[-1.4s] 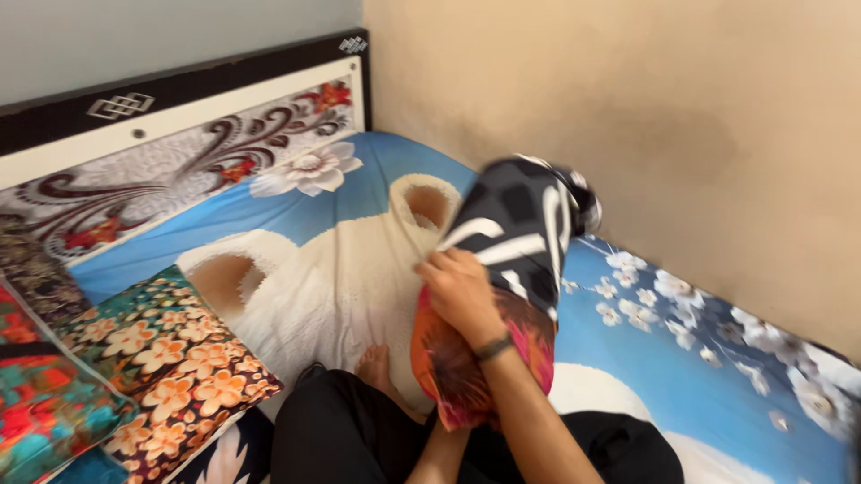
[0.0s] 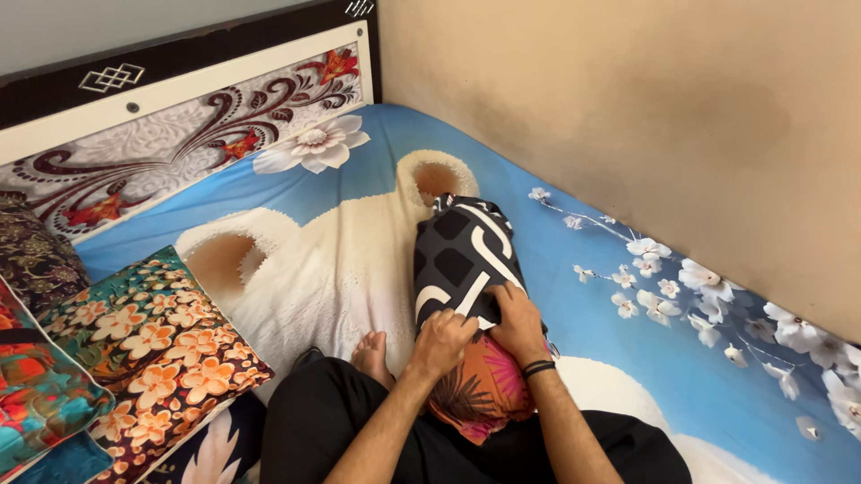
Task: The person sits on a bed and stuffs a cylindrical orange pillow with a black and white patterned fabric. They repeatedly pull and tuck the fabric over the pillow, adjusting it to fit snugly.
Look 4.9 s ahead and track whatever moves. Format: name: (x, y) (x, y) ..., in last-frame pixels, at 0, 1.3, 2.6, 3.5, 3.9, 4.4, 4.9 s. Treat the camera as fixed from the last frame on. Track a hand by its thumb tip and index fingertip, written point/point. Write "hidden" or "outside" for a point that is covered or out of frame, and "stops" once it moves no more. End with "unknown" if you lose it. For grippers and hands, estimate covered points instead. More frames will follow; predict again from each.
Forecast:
orange floral bolster pillow: (482, 387) (490, 381) (480, 379) (493, 383) (515, 316) (526, 324) (495, 351)
black and white patterned pillow cover: (468, 258) (473, 274) (466, 267) (473, 273) (515, 199) (489, 238) (490, 238)
left hand: (457, 330)/(463, 331) (402, 352)/(403, 338) (427, 346)/(436, 329) (446, 346)/(426, 339) (479, 330)/(488, 325) (481, 379)/(487, 373) (482, 293)/(483, 280)
right hand: (491, 315)/(488, 292) (552, 348)/(550, 330) (527, 317)/(523, 306) (559, 337)/(554, 320) (442, 276)/(435, 268) (463, 299)/(457, 286) (504, 294)/(506, 291)

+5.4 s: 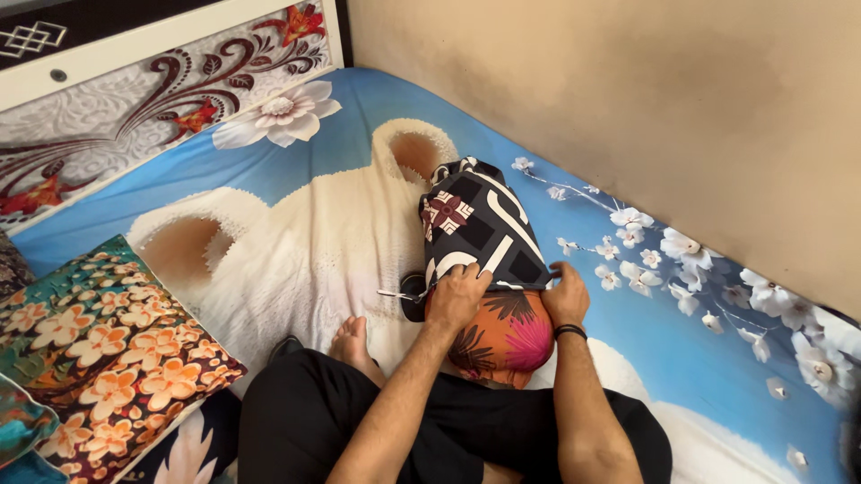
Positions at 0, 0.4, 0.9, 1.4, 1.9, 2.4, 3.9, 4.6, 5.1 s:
orange floral bolster pillow: (503, 333) (496, 349) (504, 353) (510, 347) (515, 357) (522, 349) (525, 358) stops
black and white patterned pillow cover: (480, 229) (496, 243) (501, 251) (503, 244) (504, 254) (502, 241) (513, 252) stops
left hand: (472, 289)/(481, 279) (456, 298)/(462, 289) (448, 307)/(440, 284) (455, 292)/(453, 282) (456, 321)/(443, 299) (490, 327)/(440, 294) (460, 317)/(453, 285) (458, 314)/(460, 294) (457, 310)/(457, 312)
right hand: (538, 280)/(549, 269) (557, 312)/(555, 297) (567, 323)/(565, 310) (572, 323)/(572, 324) (572, 332)/(566, 332) (584, 321)/(587, 322) (592, 324)/(590, 315) (589, 325)/(589, 322) (590, 337)/(594, 334)

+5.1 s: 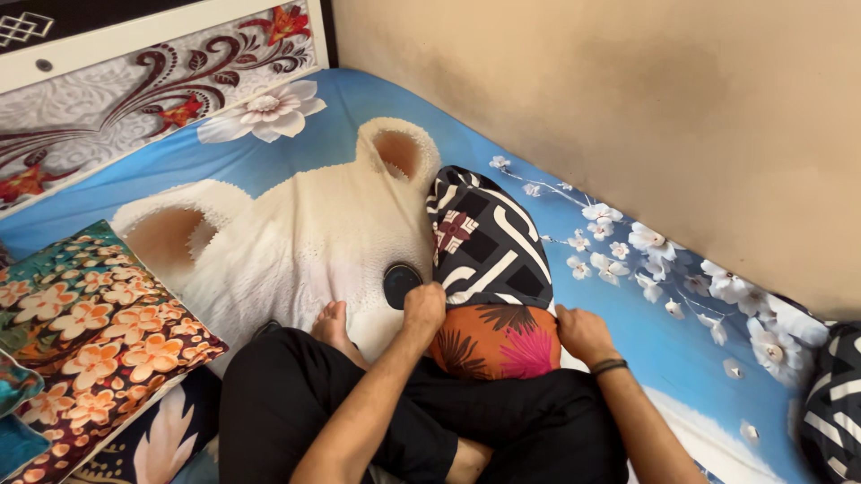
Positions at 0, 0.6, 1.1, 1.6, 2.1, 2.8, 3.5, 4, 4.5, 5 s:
orange floral bolster pillow: (495, 342) (492, 364) (478, 349) (480, 361) (496, 376) (462, 366) (445, 313) (455, 333) (462, 341) (474, 360)
black and white patterned pillow cover: (488, 243) (482, 255) (466, 240) (470, 254) (478, 274) (471, 254) (434, 224) (444, 222) (451, 234) (463, 256)
left hand: (434, 297)/(435, 299) (421, 333)/(421, 318) (458, 301)/(465, 292) (453, 328)/(456, 311) (450, 360)/(454, 355) (431, 335)/(432, 337) (463, 361)/(463, 360) (447, 285)/(433, 266) (439, 296)/(442, 291) (431, 322)/(437, 318)
right hand: (558, 321)/(561, 318) (561, 337)/(563, 332) (490, 308)/(488, 285) (493, 323)/(487, 322) (551, 337)/(547, 309) (497, 308)/(494, 300) (422, 289)/(418, 266) (463, 270)/(465, 270) (482, 296)/(481, 266) (518, 325)/(505, 312)

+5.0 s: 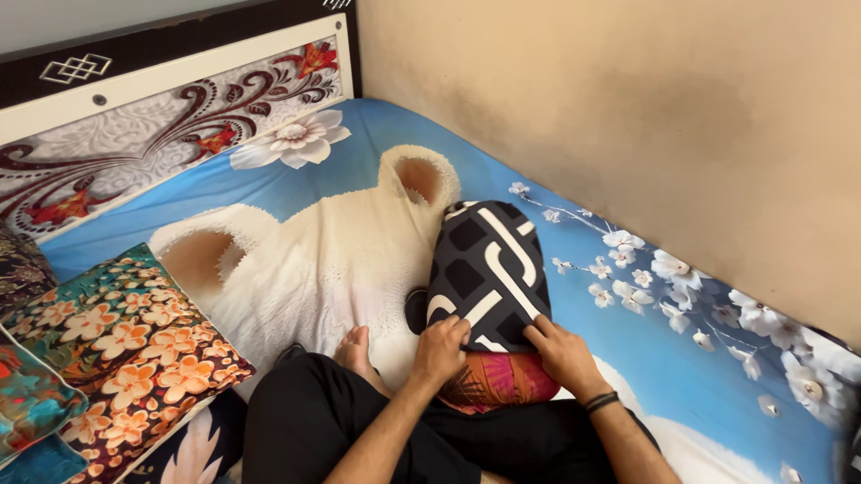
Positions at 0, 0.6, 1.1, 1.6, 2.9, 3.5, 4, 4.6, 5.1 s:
orange floral bolster pillow: (498, 380) (488, 380) (491, 387) (494, 387) (479, 352) (486, 358) (481, 354) (479, 363) (488, 390)
black and white patterned pillow cover: (487, 276) (486, 281) (484, 286) (472, 290) (489, 253) (483, 257) (487, 261) (485, 269) (490, 293)
left hand: (454, 341)/(461, 337) (449, 338)/(448, 331) (433, 359)/(430, 351) (428, 389)/(428, 375) (459, 310)/(459, 290) (467, 310)/(477, 301) (441, 304)/(444, 281) (424, 317)/(425, 316) (425, 375)/(425, 369)
right hand: (542, 345)/(528, 333) (557, 368)/(544, 330) (561, 378)/(564, 382) (558, 369)/(560, 367) (488, 314)/(493, 306) (522, 320)/(525, 291) (543, 341)/(541, 321) (545, 350)/(547, 351) (557, 377)/(560, 377)

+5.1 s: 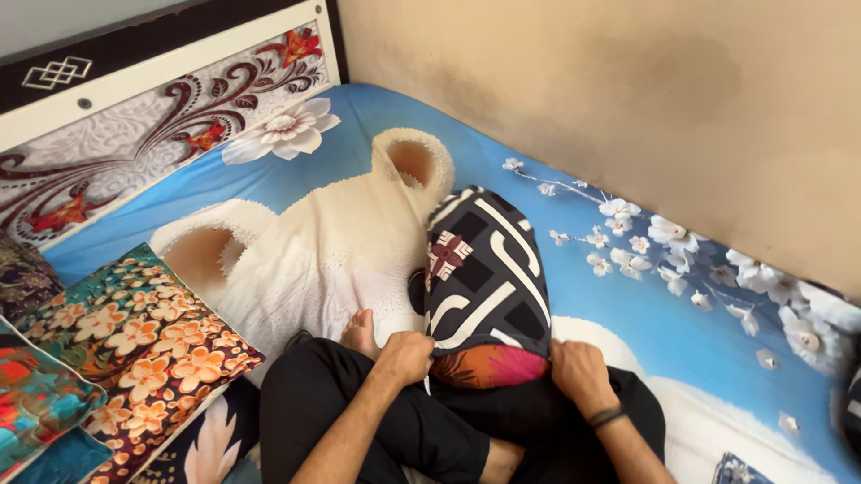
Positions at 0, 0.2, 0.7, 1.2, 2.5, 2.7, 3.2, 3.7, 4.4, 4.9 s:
orange floral bolster pillow: (488, 367) (490, 369) (483, 367) (492, 334) (481, 346) (485, 344) (487, 361) (479, 354) (478, 368) (477, 366)
black and white patterned pillow cover: (486, 273) (479, 277) (474, 275) (510, 236) (475, 244) (484, 250) (485, 269) (465, 262) (471, 273) (469, 267)
left hand: (426, 356)/(426, 350) (428, 371)/(423, 363) (452, 378)/(413, 306) (466, 355)/(478, 344) (450, 314)/(457, 304) (438, 311)/(439, 288) (431, 339)/(436, 309) (427, 363)/(414, 306) (422, 295)/(413, 291) (443, 270)/(415, 241)
right hand: (555, 351)/(558, 351) (552, 354)/(553, 347) (547, 351)/(549, 352) (408, 290)/(407, 289) (505, 305)/(496, 282) (540, 305)/(537, 287) (550, 349)/(543, 320) (540, 336)/(536, 311) (543, 286)/(538, 283) (512, 262)/(518, 253)

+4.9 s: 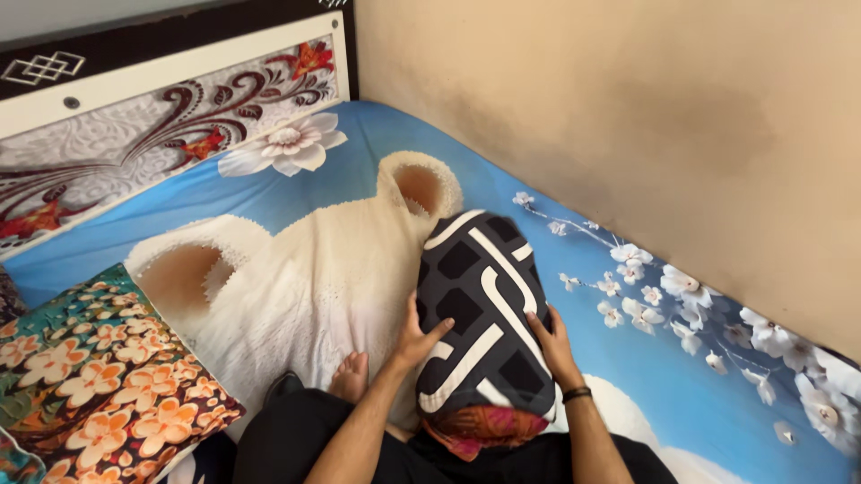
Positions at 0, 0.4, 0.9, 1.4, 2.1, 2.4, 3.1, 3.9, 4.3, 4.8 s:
black and white patterned pillow cover: (482, 313) (492, 285) (504, 317) (520, 319) (555, 314) (546, 312) (518, 312) (529, 309) (500, 322) (534, 317)
left hand: (454, 318)/(425, 280) (411, 287)/(395, 254) (426, 298)/(424, 314) (445, 292)/(448, 308) (454, 331)/(450, 341) (455, 266)/(449, 256) (428, 272)/(423, 273) (444, 270)/(438, 276) (408, 304)/(401, 308) (453, 294)/(445, 301)
right hand: (529, 312)/(535, 299) (566, 333)/(558, 295) (521, 346)/(534, 317) (562, 333)/(581, 308) (638, 339)/(670, 296) (555, 362)/(619, 301) (610, 305)/(613, 303) (611, 324)/(605, 323) (580, 334)/(578, 323) (535, 333)/(578, 327)

